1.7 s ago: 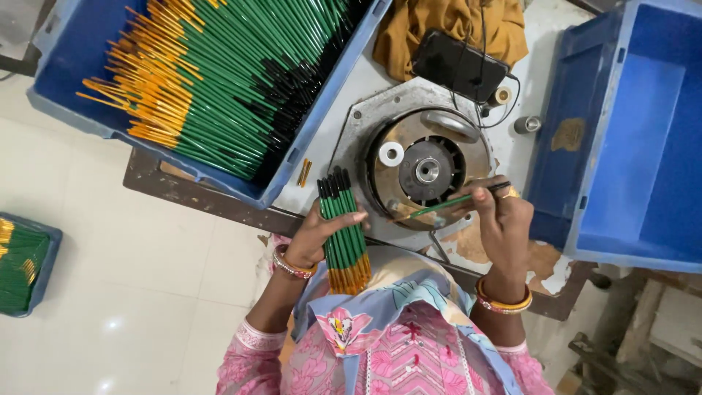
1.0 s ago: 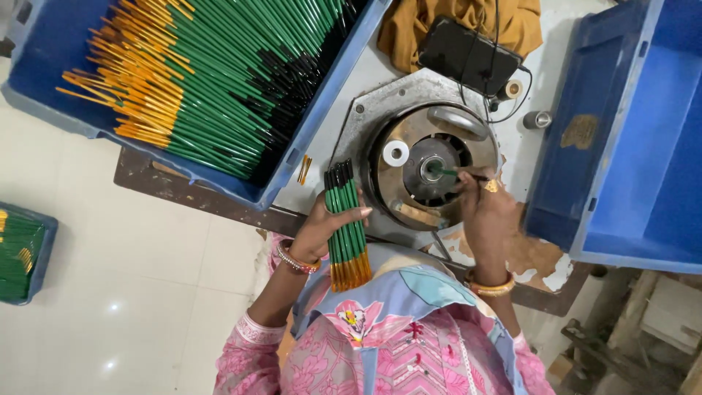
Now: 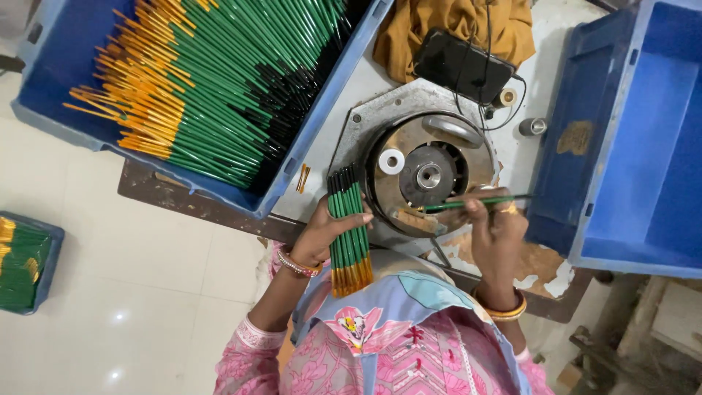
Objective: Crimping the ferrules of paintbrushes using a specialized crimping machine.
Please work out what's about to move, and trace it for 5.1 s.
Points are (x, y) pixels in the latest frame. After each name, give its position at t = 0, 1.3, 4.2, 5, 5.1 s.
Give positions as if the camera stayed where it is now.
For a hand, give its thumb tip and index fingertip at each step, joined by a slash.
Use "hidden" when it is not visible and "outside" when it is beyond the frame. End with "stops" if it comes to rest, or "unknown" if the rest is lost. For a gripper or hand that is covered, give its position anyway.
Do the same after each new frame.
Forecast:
large bundle of green paintbrushes: (348, 233) (361, 233) hidden (417, 159) (383, 200)
green paintbrush: (466, 203) (433, 189) hidden (492, 168) (540, 159)
left hand: (368, 218)/(366, 198) (384, 236)/(380, 204) unknown
right hand: (465, 189)/(464, 189) (436, 189)/(423, 182) (433, 83)/(440, 69) (530, 142)/(518, 135) (548, 149)/(531, 147)

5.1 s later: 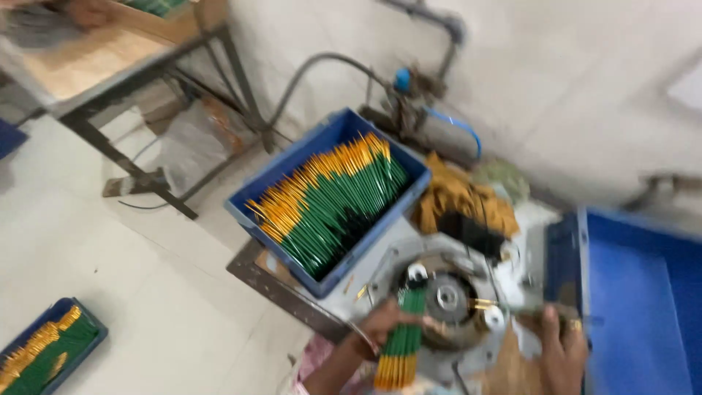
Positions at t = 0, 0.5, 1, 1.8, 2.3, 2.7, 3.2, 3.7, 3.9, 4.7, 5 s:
large bundle of green paintbrushes: (405, 332) (374, 335) (383, 336) (401, 336) (407, 340) (405, 343) (398, 344) (411, 350) (408, 345) (384, 340) (383, 343)
green paintbrush: (532, 312) (501, 318) (470, 314) (469, 328) (466, 324) (467, 318) (464, 322) hidden hidden hidden hidden
small bunch of green paintbrushes: hidden hidden hidden hidden hidden hidden hidden (450, 346) (465, 351) (477, 322) (477, 320)
left hand: (421, 323)/(423, 310) (388, 322)/(385, 312) (399, 325)/(396, 317) (415, 331)/(414, 316) (424, 347)/(423, 323) (424, 352)/(422, 326) (415, 347)/(415, 336) (426, 360)/(427, 339) (427, 349)/(423, 335) (399, 327)/(398, 324) (401, 336)/(400, 330)
right hand: (535, 302)/(524, 302) (501, 311)/(498, 316) (464, 314)/(465, 312) (478, 318)/(472, 323) (468, 322)/(461, 323) (466, 320)/(458, 315) (455, 320)/(450, 319) (434, 351)/(451, 343) (458, 350)/(463, 345) (470, 320)/(476, 318) (467, 315)/(464, 308)

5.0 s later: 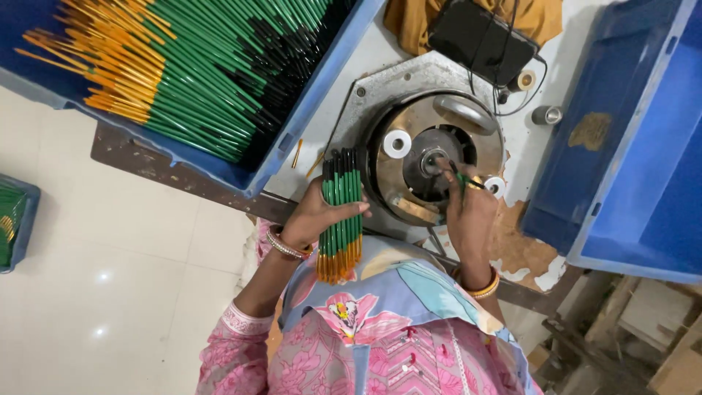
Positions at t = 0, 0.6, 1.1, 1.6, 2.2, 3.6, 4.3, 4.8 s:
large bundle of green paintbrushes: (341, 217) (352, 222) (342, 215) (342, 218) (375, 219) (368, 215) (338, 211) (348, 223)
small bunch of green paintbrushes: (461, 179) (443, 209) (543, 233) (452, 180) (412, 223) (415, 222) (454, 182) (487, 177)
left hand: (363, 208)/(362, 197) (379, 224)/(376, 198) (355, 192)/(359, 179) (359, 209)/(362, 193) (385, 234)/(387, 199) (383, 231)/(381, 196) (351, 199)/(351, 182) (368, 221)/(369, 203)
right hand: (449, 173)/(446, 163) (435, 200)/(440, 188) (524, 206)/(515, 210) (447, 177)/(445, 161) (424, 217)/(432, 202) (430, 211)/(424, 195) (445, 195)/(451, 174) (455, 184)/(451, 176)

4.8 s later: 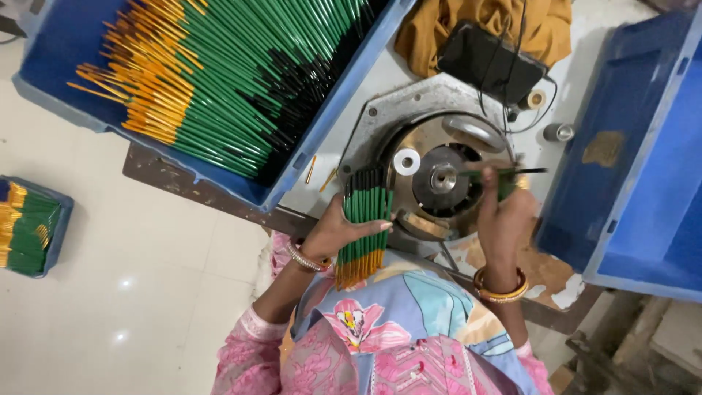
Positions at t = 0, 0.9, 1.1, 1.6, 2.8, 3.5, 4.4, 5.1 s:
large bundle of green paintbrushes: (363, 227) (349, 217) (350, 222) (376, 220) (358, 226) (357, 217) (364, 230) (354, 217)
small bunch of green paintbrushes: (505, 181) (471, 191) (465, 190) (434, 227) (473, 193) (568, 229) (495, 187) (495, 208)
left hand: (383, 225)/(384, 207) (364, 208)/(362, 197) (366, 216)/(366, 197) (388, 239)/(386, 205) (381, 223)/(380, 210) (377, 199)/(376, 191) (384, 226)/(384, 213) (372, 208)/(370, 200)
right hand: (472, 188)/(467, 181) (462, 205)/(465, 183) (455, 200)/(453, 175) (445, 216)/(450, 202) (466, 197)/(468, 179) (539, 201)/(532, 205) (473, 191)/(473, 176) (486, 202)/(495, 195)

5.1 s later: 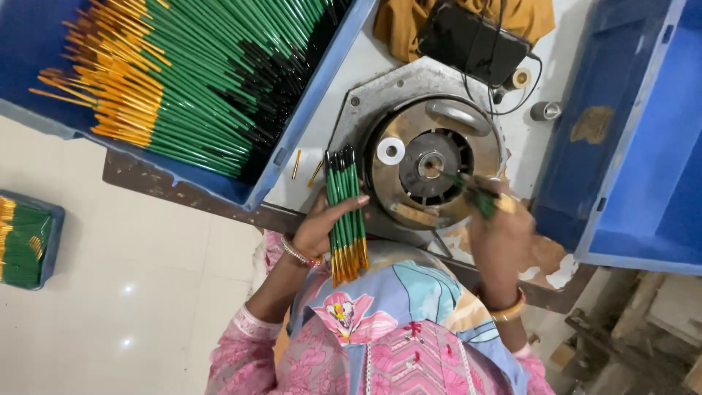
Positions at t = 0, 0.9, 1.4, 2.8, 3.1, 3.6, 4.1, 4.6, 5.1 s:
large bundle of green paintbrushes: (346, 216) (370, 232) (361, 237) (346, 219) (351, 221) (378, 238) (343, 219) (346, 220) (374, 217)
small bunch of green paintbrushes: (483, 201) (474, 209) (448, 212) (600, 202) (632, 221) (623, 227) stops
small bunch of green paintbrushes: hidden hidden hidden hidden hidden hidden (510, 213) (465, 179) (523, 204)
left hand: (362, 206)/(361, 198) (390, 233)/(389, 211) (386, 243)/(381, 212) (356, 207)/(355, 187) (364, 213)/(362, 192) (386, 265)/(391, 232) (356, 205)/(354, 191) (364, 212)/(365, 196) (392, 228)/(393, 205)
right hand: (474, 195)/(482, 188) (450, 196)/(451, 213) (434, 188)/(423, 184) (556, 209)/(564, 193) (599, 217)/(608, 206) (403, 252)/(414, 241) (524, 202)/(513, 203) (457, 175)/(452, 169) (499, 193)/(481, 187)

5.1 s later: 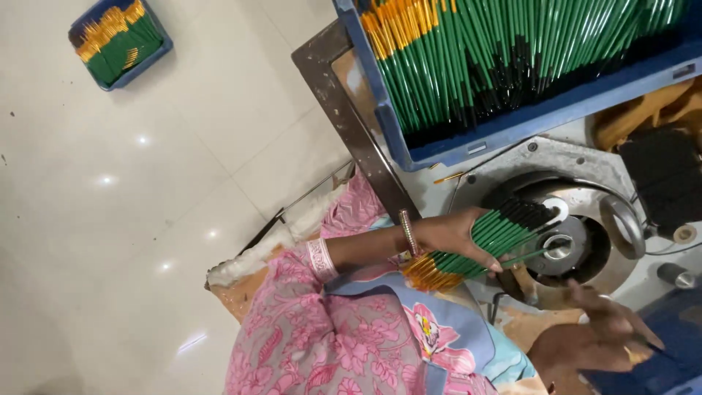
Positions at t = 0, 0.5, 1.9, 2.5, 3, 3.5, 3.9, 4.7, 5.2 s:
large bundle of green paintbrushes: (483, 244) (452, 234) (466, 238) (454, 221) (462, 236) (487, 247) (450, 231) (456, 236) (461, 238)
small bunch of green paintbrushes: (625, 329) (658, 334) (603, 306) (571, 264) (572, 273) (520, 276) (637, 384) (568, 272) (562, 279)
left hand: (497, 265)/(507, 247) (481, 237)/(486, 226) (484, 261)/(492, 243) (475, 226)/(479, 214) (479, 253)/(484, 238) (482, 270)/(505, 248) (471, 233)/(476, 219) (476, 244)/(485, 228) (476, 257)/(484, 240)
right hand: (610, 305)/(589, 287) (683, 338)/(652, 335) (579, 290)/(574, 291) (565, 263)/(574, 253) (559, 271)/(566, 252) (534, 274)/(541, 262) (628, 333)/(625, 330) (559, 262)/(566, 257) (549, 270)/(556, 269)

